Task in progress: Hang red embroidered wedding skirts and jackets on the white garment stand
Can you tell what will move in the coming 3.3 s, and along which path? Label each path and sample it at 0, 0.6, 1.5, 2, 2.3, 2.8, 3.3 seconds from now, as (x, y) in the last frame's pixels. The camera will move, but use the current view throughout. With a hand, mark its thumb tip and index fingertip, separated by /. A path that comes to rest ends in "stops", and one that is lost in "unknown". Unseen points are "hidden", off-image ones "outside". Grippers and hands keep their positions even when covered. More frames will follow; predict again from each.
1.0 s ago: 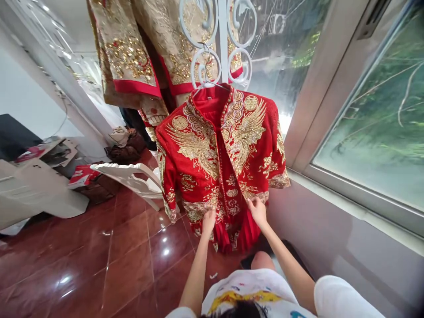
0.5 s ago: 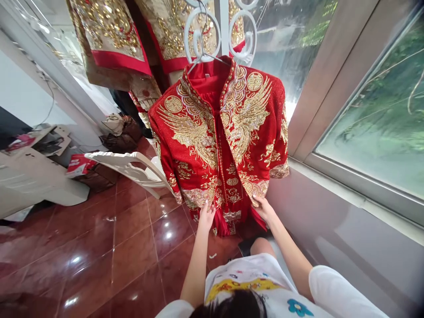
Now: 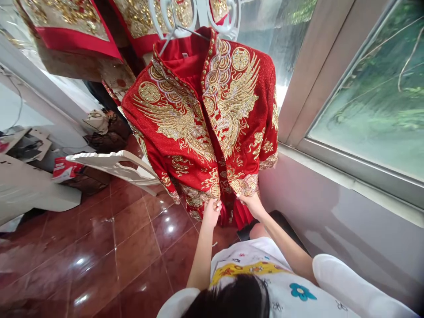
left hand: (218, 198)/(213, 201) (225, 194)/(225, 197) (231, 193)/(232, 194) (230, 193)/(232, 196) (231, 194)/(230, 193) (228, 195)/(221, 190) unknown
right hand: (236, 195)/(238, 192) (236, 200)/(237, 195) (237, 199)/(237, 200) (236, 199)/(238, 200) (235, 196)/(236, 196) (240, 195)/(238, 200) (228, 195)/(234, 205)

